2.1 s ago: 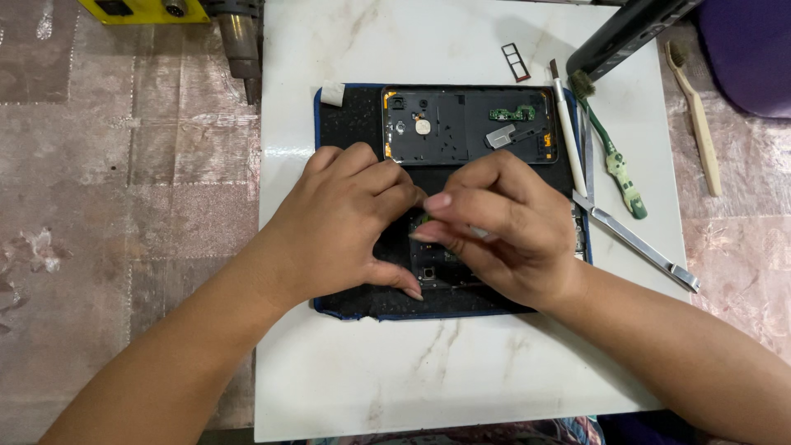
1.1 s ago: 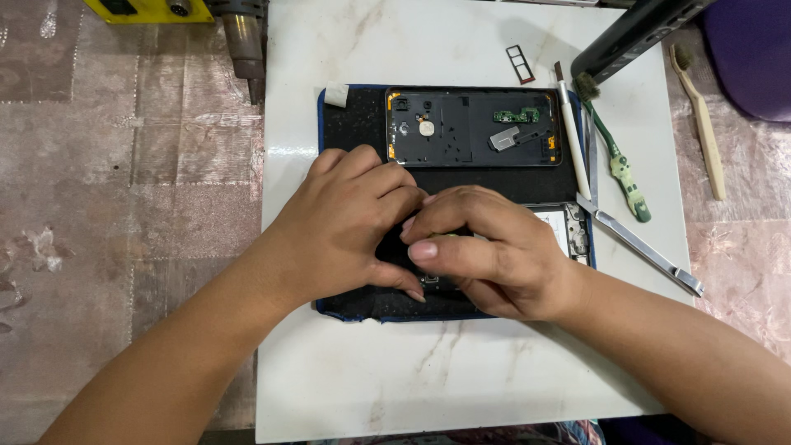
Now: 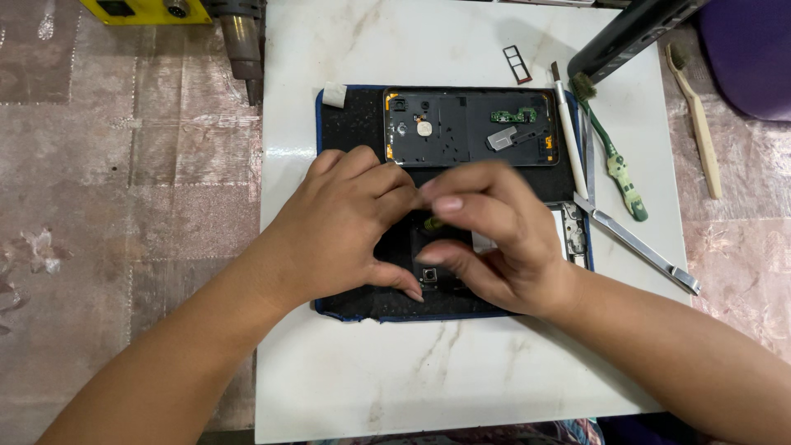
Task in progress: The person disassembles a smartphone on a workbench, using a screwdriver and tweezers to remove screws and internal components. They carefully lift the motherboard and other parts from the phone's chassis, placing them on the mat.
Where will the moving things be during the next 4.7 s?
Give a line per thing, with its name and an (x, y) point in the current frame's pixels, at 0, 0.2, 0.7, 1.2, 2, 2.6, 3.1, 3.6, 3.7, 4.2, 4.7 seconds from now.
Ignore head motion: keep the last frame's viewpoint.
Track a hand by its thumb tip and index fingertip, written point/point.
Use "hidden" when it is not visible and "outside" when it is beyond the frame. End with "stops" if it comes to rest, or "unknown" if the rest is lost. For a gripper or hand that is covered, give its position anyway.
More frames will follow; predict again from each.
left hand: (416, 309)/(418, 202) (416, 309)/(418, 210) (416, 309)/(418, 209) (414, 309)/(418, 210) (415, 309)/(417, 208) (414, 309)/(418, 210) (413, 311)/(413, 214) (413, 311)/(412, 220) (415, 312)/(414, 215) (412, 311)/(416, 218) (414, 308)/(414, 208)
right hand: (444, 228)/(436, 208) (441, 235)/(432, 229) (434, 232)/(436, 211) (448, 234)/(434, 228) (423, 269)/(435, 231) (419, 278)/(432, 249) (423, 261)/(430, 237) (441, 252)/(425, 245) (427, 259)/(428, 240) (456, 240)/(435, 232) (430, 236)/(456, 192)

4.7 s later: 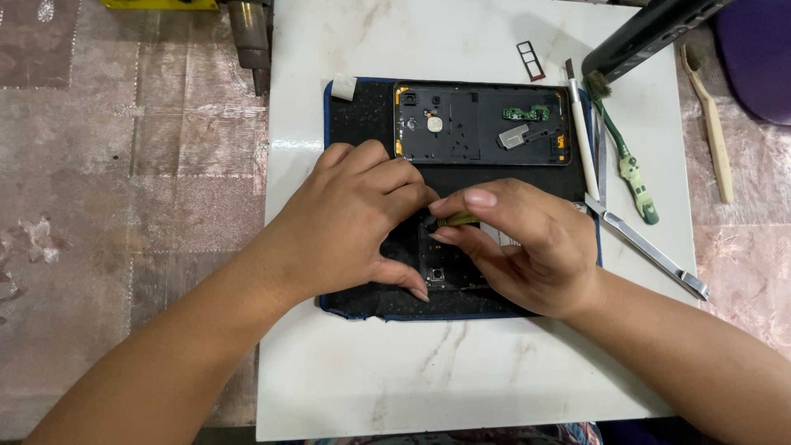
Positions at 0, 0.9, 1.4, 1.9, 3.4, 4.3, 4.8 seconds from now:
yellow-green screwdriver: (459, 219) (556, 194) (525, 210) (476, 252) (442, 273) (445, 274) (455, 277)
left hand: (420, 306)/(423, 205) (440, 184)/(423, 174) (416, 171)/(435, 153) (429, 309)/(448, 204) (428, 302)/(446, 202) stops
right hand: (441, 234)/(473, 191) (503, 207)/(643, 166) (485, 233)/(571, 175) (459, 272)/(483, 221) (450, 287)/(440, 291) (460, 295)/(457, 282) (444, 307)/(449, 289)

